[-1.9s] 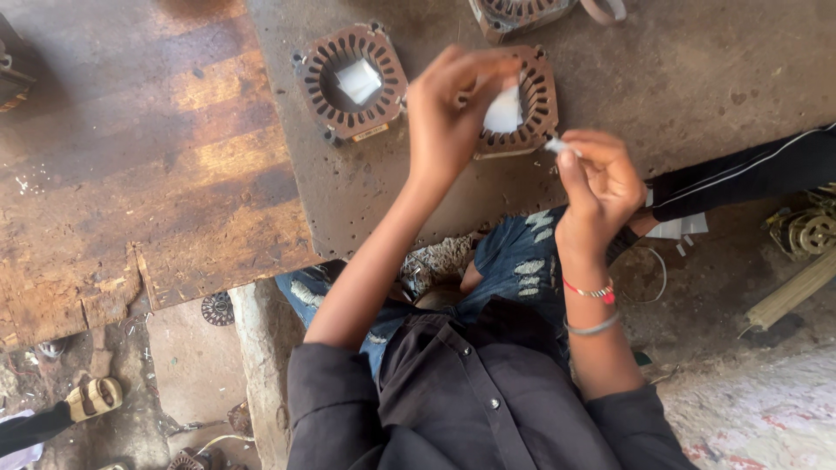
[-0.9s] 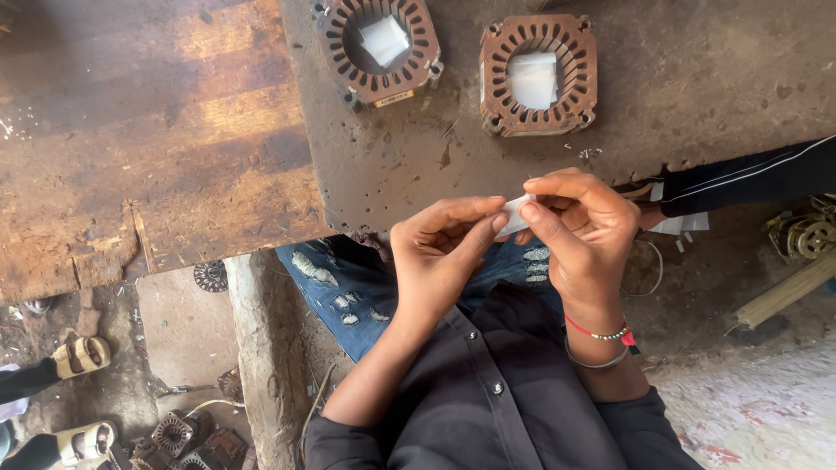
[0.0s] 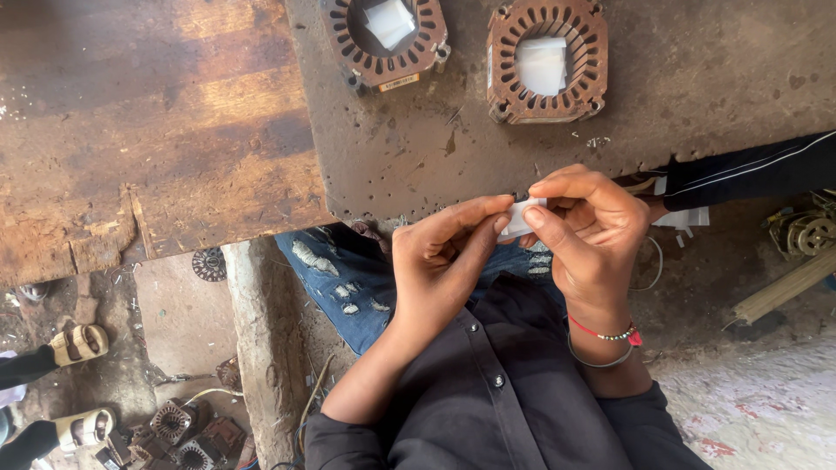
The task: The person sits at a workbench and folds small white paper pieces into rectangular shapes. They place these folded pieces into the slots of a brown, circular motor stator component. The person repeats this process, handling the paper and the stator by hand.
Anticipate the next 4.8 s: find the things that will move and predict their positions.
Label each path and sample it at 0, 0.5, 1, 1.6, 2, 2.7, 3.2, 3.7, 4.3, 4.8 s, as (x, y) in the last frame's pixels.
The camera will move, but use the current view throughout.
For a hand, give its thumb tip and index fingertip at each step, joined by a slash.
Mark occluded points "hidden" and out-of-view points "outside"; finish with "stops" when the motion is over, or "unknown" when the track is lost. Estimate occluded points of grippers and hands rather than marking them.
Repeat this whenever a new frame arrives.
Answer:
small folded white template strip: (532, 206) (524, 221) (563, 180) (608, 131) (638, 99) (620, 98) (623, 101) (626, 103) (538, 195) (539, 199)
white paper piece: (520, 219) (512, 229) (510, 244) (508, 233) (428, 60) (401, 21) stops
white paper piece: hidden hidden hidden hidden hidden hidden hidden (602, 15) (536, 205) (532, 208)
left hand: (499, 222)/(505, 198) (494, 232)/(499, 205) (493, 246)/(495, 227) (491, 230)/(491, 214) (399, 85)/(410, 77) (540, 72)/(553, 56) (530, 49)/(568, 22) (562, 30)/(564, 14) (509, 208)/(512, 182) (503, 211)/(507, 192)
right hand: (533, 208)/(537, 190) (530, 219)/(531, 212) (526, 234)/(523, 228) (515, 214)/(511, 213) (629, 112)/(634, 108) (623, 106)/(630, 101) (628, 107)/(633, 104) (627, 111)/(635, 108) (540, 200)/(543, 180) (539, 206)/(540, 187)

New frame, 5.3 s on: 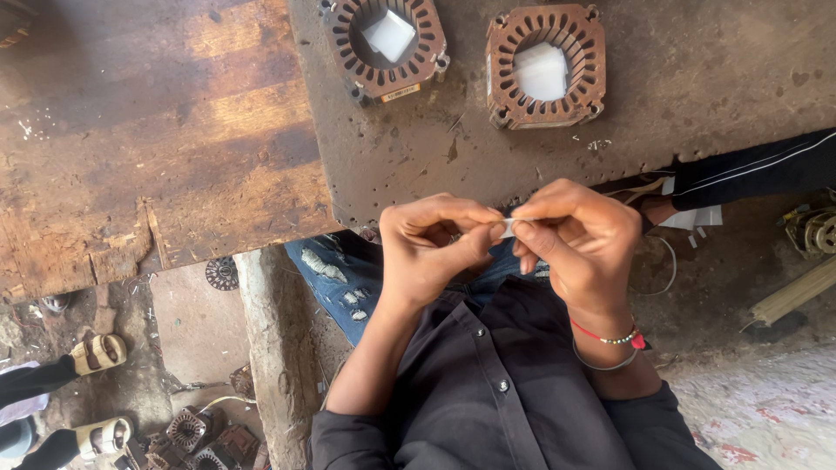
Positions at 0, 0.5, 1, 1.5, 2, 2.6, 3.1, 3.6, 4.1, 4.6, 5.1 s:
small folded white template strip: (567, 168) (601, 134) (632, 103) (628, 110) (623, 111) (622, 123) (525, 196) (518, 206) (519, 213) (521, 201) (523, 189)
white paper piece: (507, 228) (507, 220) (434, 121) (367, 30) stops
white paper piece: hidden hidden hidden hidden hidden (542, 86) (512, 205) (502, 216) (500, 223) (500, 238) (500, 231)
left hand: (488, 231)/(489, 214) (485, 225)/(484, 209) (384, 47)/(382, 37) (538, 67)/(542, 49) (549, 43)/(554, 37) (520, 91)/(543, 63) (496, 210)/(497, 182) (486, 216)/(485, 194) (482, 223)/(484, 190) (489, 237)/(489, 220) (482, 235)/(480, 220)
right hand: (523, 222)/(520, 214) (515, 211)/(507, 209) (645, 107)/(654, 101) (630, 114)/(639, 108) (627, 112)/(634, 108) (628, 132)/(638, 131) (522, 202)/(526, 182) (515, 209)/(519, 196) (520, 216)/(521, 204) (515, 227)/(516, 221) (522, 230)/(508, 220)

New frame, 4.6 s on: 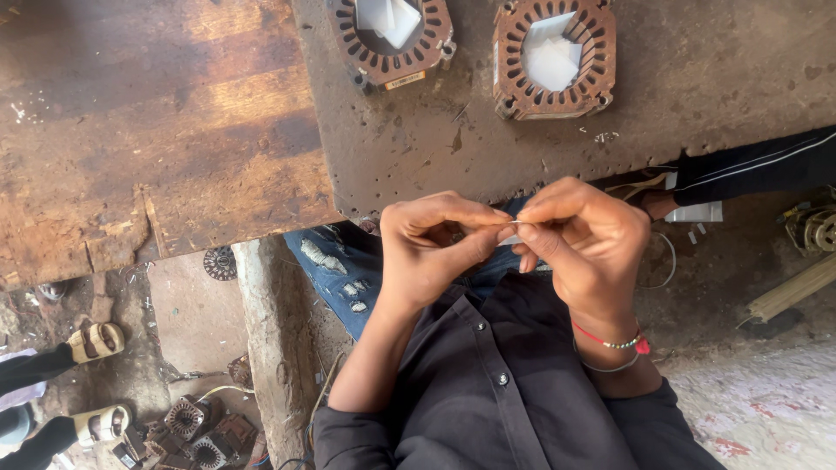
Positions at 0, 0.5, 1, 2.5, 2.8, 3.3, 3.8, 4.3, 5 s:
small folded white template strip: (531, 196) (533, 184) (535, 172) (527, 188) (528, 193) (532, 196) hidden hidden (604, 127)
white paper piece: (511, 234) (510, 226) (508, 182) (396, 40) stops
white paper piece: hidden hidden hidden (517, 197) (517, 203) (520, 208) (515, 221) (517, 222) (459, 123)
left hand: (497, 233)/(498, 215) (490, 231)/(488, 215) (471, 193)/(469, 179) (496, 202)/(498, 174) (496, 204)/(500, 181) (495, 210)/(504, 191) (498, 230)/(503, 204) (492, 227)/(490, 205) (429, 142)/(436, 127)
right hand: (524, 223)/(525, 217) (531, 226)/(516, 215) (533, 182)/(537, 172) (528, 202)/(528, 176) (528, 198)/(532, 181) (531, 201)/(532, 184) (529, 213)/(533, 206) (547, 215)/(522, 214) (602, 135)/(611, 127)

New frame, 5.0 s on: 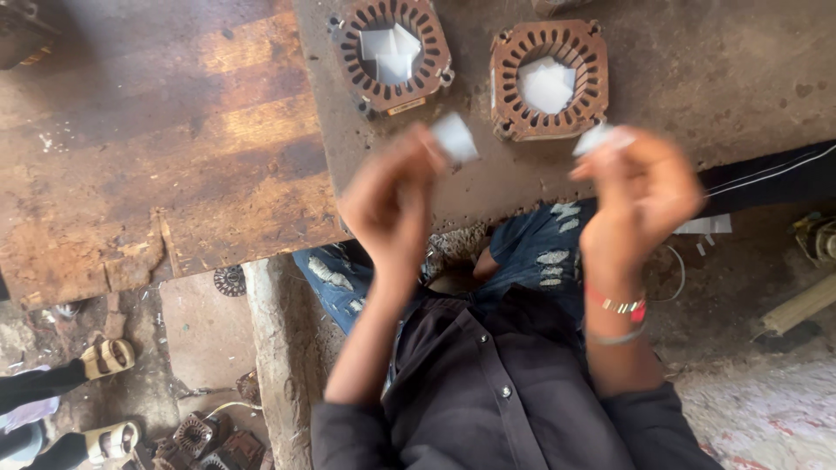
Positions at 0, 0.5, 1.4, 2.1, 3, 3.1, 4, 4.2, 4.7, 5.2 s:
small folded white template strip: (596, 138) (633, 122) (625, 126) (520, 205) (521, 234) (521, 240) (601, 154) (617, 137) (625, 136) (618, 132)
white paper piece: hidden hidden (556, 58) (509, 214) (501, 240) (501, 246) (509, 211) (436, 124) hidden hidden
left hand: (425, 157)/(431, 143) (457, 70)/(470, 55) (535, 56)/(549, 46) (490, 220)/(490, 198) (484, 248)/(488, 228) (482, 248)/(486, 232) (485, 221)/(478, 192) (420, 141)/(415, 126) (517, 68)/(517, 55) (547, 52)/(547, 37)
right hand: (595, 146)/(602, 139) (636, 126)/(646, 120) (627, 128)/(634, 125) (521, 210)/(519, 191) (513, 229)/(519, 225) (513, 232)/(519, 229) (518, 208)/(517, 194) (617, 142)/(622, 135) (628, 126)/(636, 124) (621, 132)/(626, 130)

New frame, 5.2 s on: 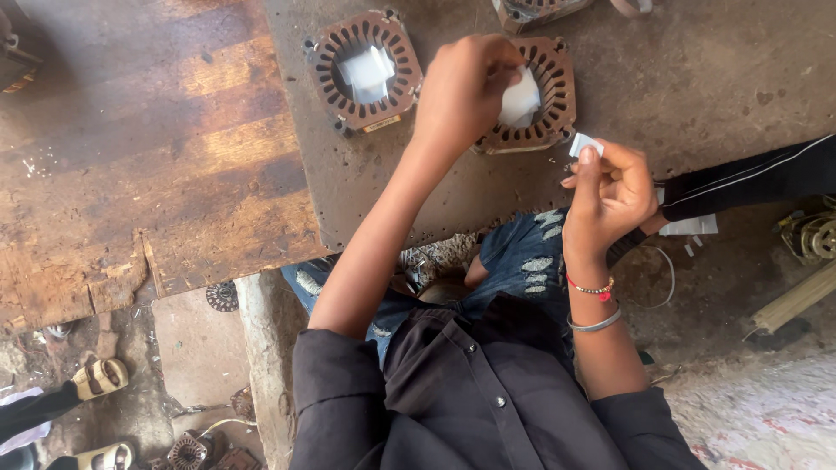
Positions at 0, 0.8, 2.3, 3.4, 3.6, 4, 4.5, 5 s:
small folded white template strip: (585, 146) (586, 147) (496, 215) hidden hidden (511, 199) (593, 137) (589, 139)
white paper piece: hidden (523, 72) (487, 226) (488, 246) (488, 251) (486, 206) hidden hidden
left hand: (515, 74)/(514, 60) (496, 81)/(507, 61) (470, 227)/(472, 208) (466, 252)/(463, 233) (469, 257)/(468, 238) (457, 218)/(450, 198) (386, 46)/(383, 36) (524, 71)/(521, 65)
right hand: (587, 146)/(593, 145) (587, 147)/(594, 146) (502, 218)/(500, 203) (518, 239)/(491, 237) (508, 248)/(495, 239) (519, 208)/(523, 195) (596, 145)/(604, 143) (594, 145)/(603, 142)

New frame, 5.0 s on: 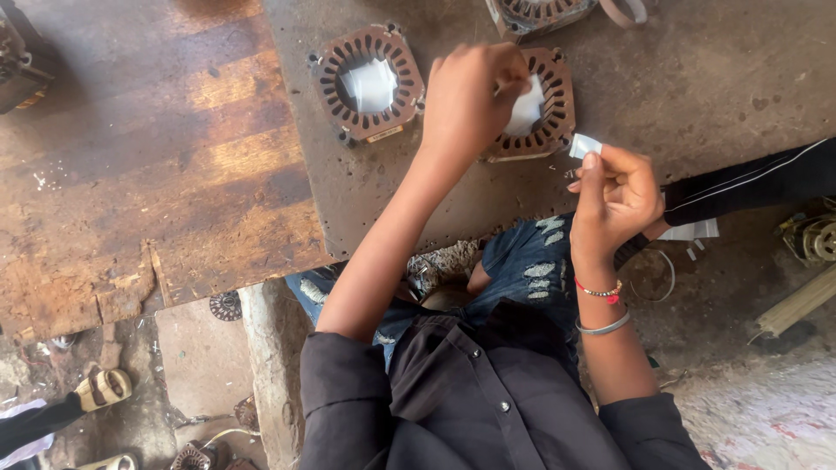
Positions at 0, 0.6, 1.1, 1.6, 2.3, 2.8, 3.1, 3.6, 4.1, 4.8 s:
small folded white template strip: (585, 148) (583, 146) (519, 210) (490, 232) (491, 240) (492, 245) hidden hidden hidden (491, 197)
white paper piece: hidden (527, 88) (505, 190) (483, 241) (480, 259) (482, 257) (482, 255) (485, 257) (484, 261) (465, 204)
left hand: (520, 83)/(517, 78) (518, 85)/(517, 67) (490, 193)/(499, 171) (467, 245)/(463, 225) (466, 267)/(467, 243) (472, 258)/(466, 244) (464, 260)/(457, 246) (469, 262)/(462, 250) (468, 267)/(462, 253) (438, 217)/(436, 210)
right hand: (591, 154)/(600, 150) (590, 154)/(597, 151) (534, 213)/(540, 208) (495, 237)/(495, 220) (494, 247)/(495, 242) (497, 250)/(489, 244) (507, 246)/(488, 246) (494, 260)/(485, 246) (506, 255)/(488, 253) (503, 199)/(505, 193)

